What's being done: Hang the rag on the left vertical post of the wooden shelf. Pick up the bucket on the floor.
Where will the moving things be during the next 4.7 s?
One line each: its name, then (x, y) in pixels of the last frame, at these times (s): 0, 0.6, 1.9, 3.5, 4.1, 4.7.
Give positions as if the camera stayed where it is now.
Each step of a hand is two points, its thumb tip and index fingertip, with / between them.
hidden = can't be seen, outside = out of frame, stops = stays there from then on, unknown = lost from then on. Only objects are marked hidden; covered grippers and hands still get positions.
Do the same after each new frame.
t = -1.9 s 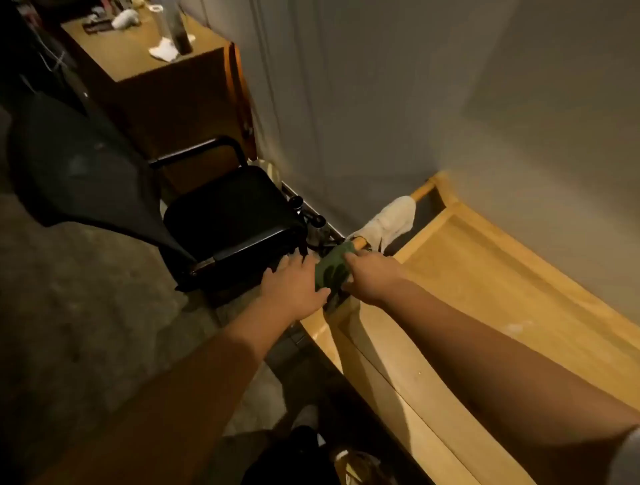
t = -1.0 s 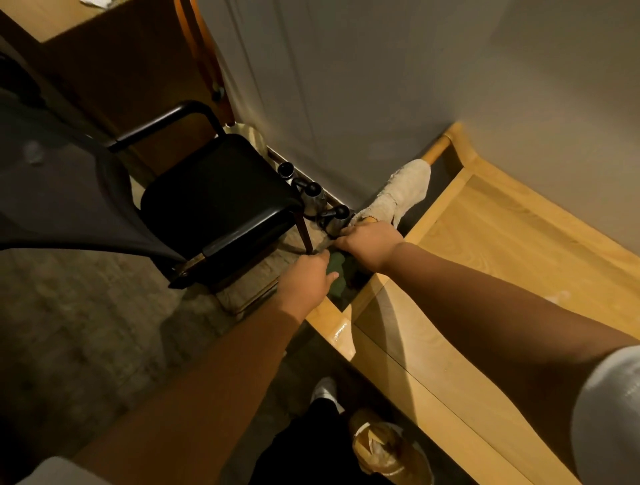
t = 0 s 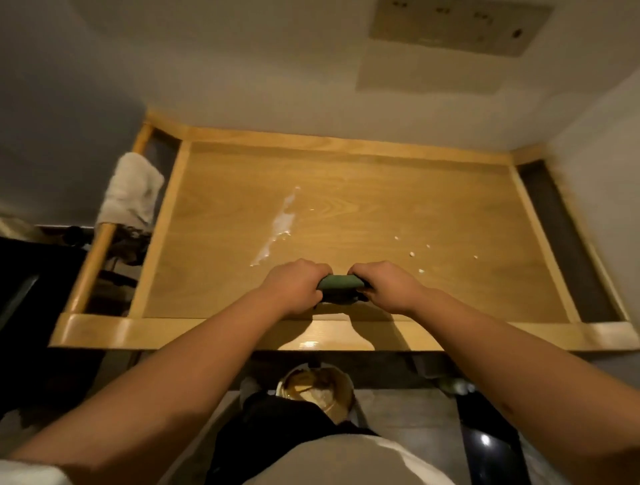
green rag: (342, 288) (371, 317) (376, 324) stops
beige plastic bucket: (315, 392) (315, 392) (315, 392) (314, 383) (315, 407) (337, 424)
left hand: (319, 290)/(329, 279) (357, 354)/(359, 310) (322, 448)/(319, 393) (310, 422)/(308, 419) (320, 439)/(314, 442) (345, 480)/(330, 475)
right hand: (358, 290)/(351, 283) (392, 345)/(373, 314) (359, 463)/(363, 407) (331, 419)/(333, 418) (333, 439)/(337, 446) outside

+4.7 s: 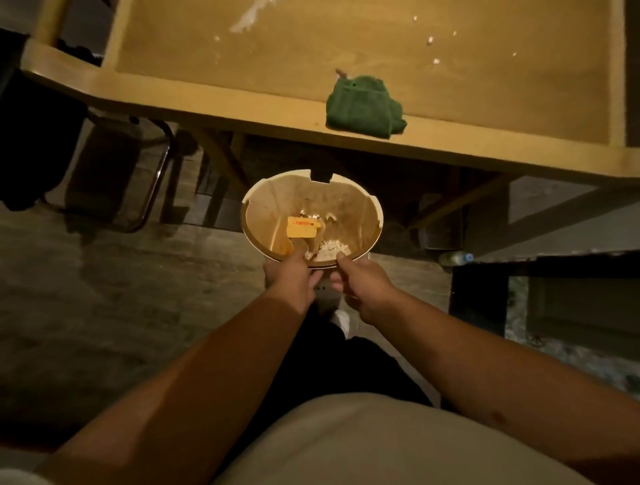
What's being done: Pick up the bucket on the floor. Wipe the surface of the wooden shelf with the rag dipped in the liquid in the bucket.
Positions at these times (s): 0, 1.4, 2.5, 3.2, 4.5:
green rag: (363, 107) (375, 121) (532, 34) (455, 127) (454, 8)
beige plastic bucket: (312, 220) (394, 184) (426, 182) (423, 183) (415, 179)
left hand: (306, 249)/(295, 249) (394, 217)/(390, 219) (423, 199)/(412, 206) (417, 196)/(406, 204) (403, 188)/(397, 199)
right hand: (338, 255)/(334, 263) (391, 142)/(368, 113) (534, 65)/(526, 22) (467, 146)/(442, 119) (465, 30)/(448, 1)

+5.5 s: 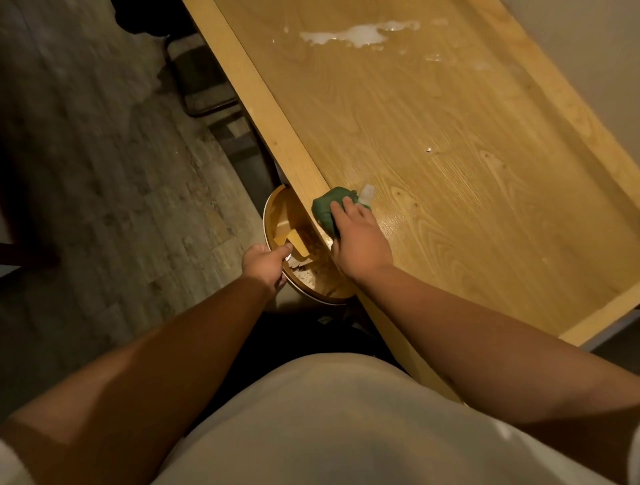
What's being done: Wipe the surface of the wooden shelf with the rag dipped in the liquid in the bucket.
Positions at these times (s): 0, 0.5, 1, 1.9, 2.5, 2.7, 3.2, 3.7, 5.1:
green rag: (335, 209) (306, 236) (441, 114) (335, 168) (250, 177) (259, 165) (403, 37) (433, 42) (261, 99)
beige plastic bucket: (305, 250) (300, 250) (297, 239) (286, 219) (243, 167) (232, 154) (243, 146) (249, 153) (249, 149)
left hand: (290, 245)/(280, 253) (288, 244)/(272, 254) (282, 227)/(275, 240) (268, 210)/(258, 217) (233, 172)/(226, 176) (219, 154)/(208, 156) (224, 138)/(221, 140) (233, 141)/(229, 145) (233, 133)/(227, 137)
right hand: (338, 234)/(336, 198) (313, 256)/(303, 229) (444, 142)/(457, 106) (333, 194)/(335, 160) (261, 190)/(253, 173) (267, 166)/(258, 155) (411, 39)/(411, 28) (411, 66)/(437, 37) (269, 123)/(249, 96)

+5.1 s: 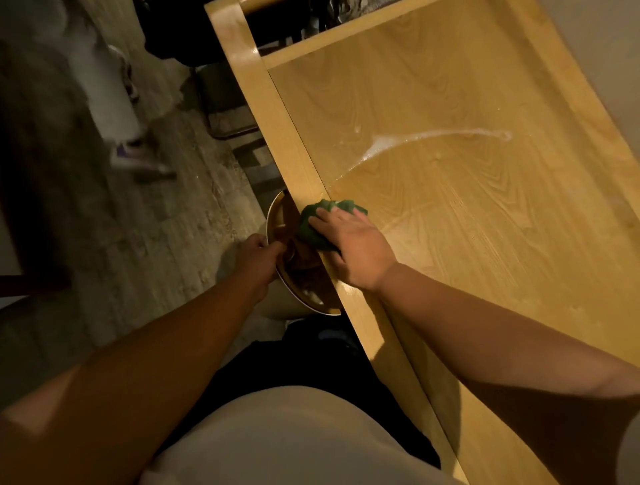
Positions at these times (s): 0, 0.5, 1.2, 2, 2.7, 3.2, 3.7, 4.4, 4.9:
green rag: (325, 222) (312, 252) (561, 117) (392, 127) (305, 203) (294, 241) (295, 266) (390, 128) (395, 70)
beige plastic bucket: (302, 262) (301, 265) (305, 259) (305, 256) (301, 260) (292, 261) (284, 252) (273, 234) (266, 221)
left hand: (285, 244)/(277, 246) (282, 245)/(277, 248) (288, 242)/(285, 240) (291, 245)/(284, 241) (283, 248)/(271, 248) (275, 257)/(267, 253) (270, 252)/(259, 254) (253, 237)/(243, 238) (239, 227)/(231, 226)
right hand: (332, 250)/(312, 217) (314, 279)/(304, 263) (568, 136)/(576, 115) (400, 158)/(390, 116) (318, 231)/(297, 197) (307, 269)/(290, 246) (299, 280)/(297, 276) (395, 128)/(398, 120) (385, 92)/(397, 55)

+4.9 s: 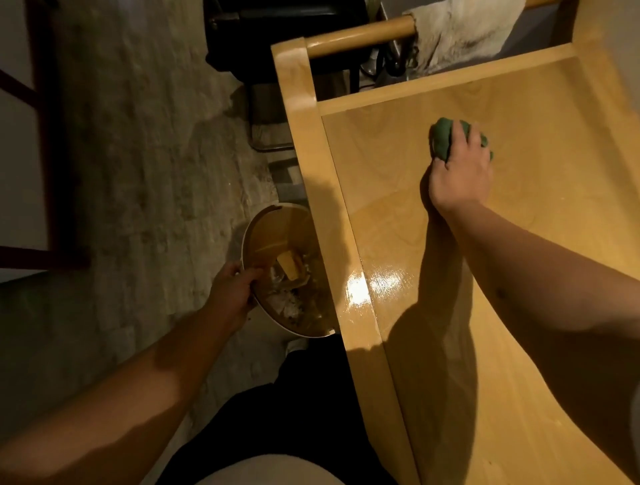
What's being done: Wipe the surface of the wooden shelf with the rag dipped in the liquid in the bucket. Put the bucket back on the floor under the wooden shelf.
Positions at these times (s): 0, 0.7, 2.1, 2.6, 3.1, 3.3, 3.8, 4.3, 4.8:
green rag: (455, 140) (317, 171) (276, 350) (310, 373) (320, 350) (318, 347) (289, 348) (259, 395) (228, 423)
beige plastic bucket: (289, 271) (282, 266) (274, 303) (296, 309) (309, 313) (300, 313) (296, 316) stops
left hand: (261, 270)/(253, 269) (255, 270)/(248, 264) (249, 302)/(249, 298) unknown
right hand: (440, 160)/(460, 125) (316, 197)/(310, 155) (277, 351)/(281, 338) (315, 376)/(318, 366) (322, 344)/(325, 355) (319, 339)/(323, 347) (285, 350)/(285, 337) (233, 446)/(241, 397) (193, 453)/(220, 400)

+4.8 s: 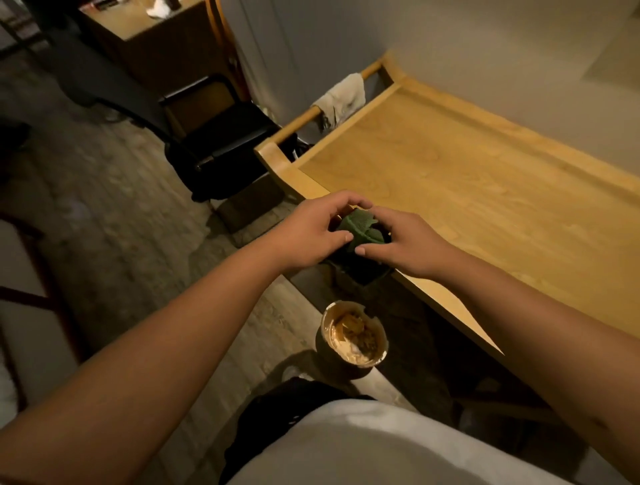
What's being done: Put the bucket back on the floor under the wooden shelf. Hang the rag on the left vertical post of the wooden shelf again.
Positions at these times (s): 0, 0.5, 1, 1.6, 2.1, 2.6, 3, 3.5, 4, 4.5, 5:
green rag: (360, 240) (276, 216) (231, 181) (268, 124) (292, 110) (295, 133) (295, 125) (292, 131) stops
off-white towel: (341, 101) (341, 101) (341, 101) (341, 101) (341, 101) (341, 101) (341, 101) (341, 101) (343, 99) (354, 80) (339, 149)
left hand: (350, 235)/(372, 203) (268, 232)/(272, 213) (207, 190)/(222, 173) (242, 120)/(253, 111) (265, 111)/(281, 104) (275, 123)/(284, 128) (292, 115)/(296, 126) (308, 111)/(321, 94) (319, 107)/(334, 91) (331, 68)/(349, 63) (314, 148)/(334, 145)
right hand: (355, 250)/(351, 230) (263, 197)/(250, 192) (242, 167)/(220, 156) (292, 130)/(275, 115) (304, 125)/(303, 113) (299, 146)/(301, 137) (281, 108)/(306, 122) (322, 121)/(346, 107) (339, 114)/(341, 110) (362, 82)/(363, 82) (354, 165)/(354, 162)

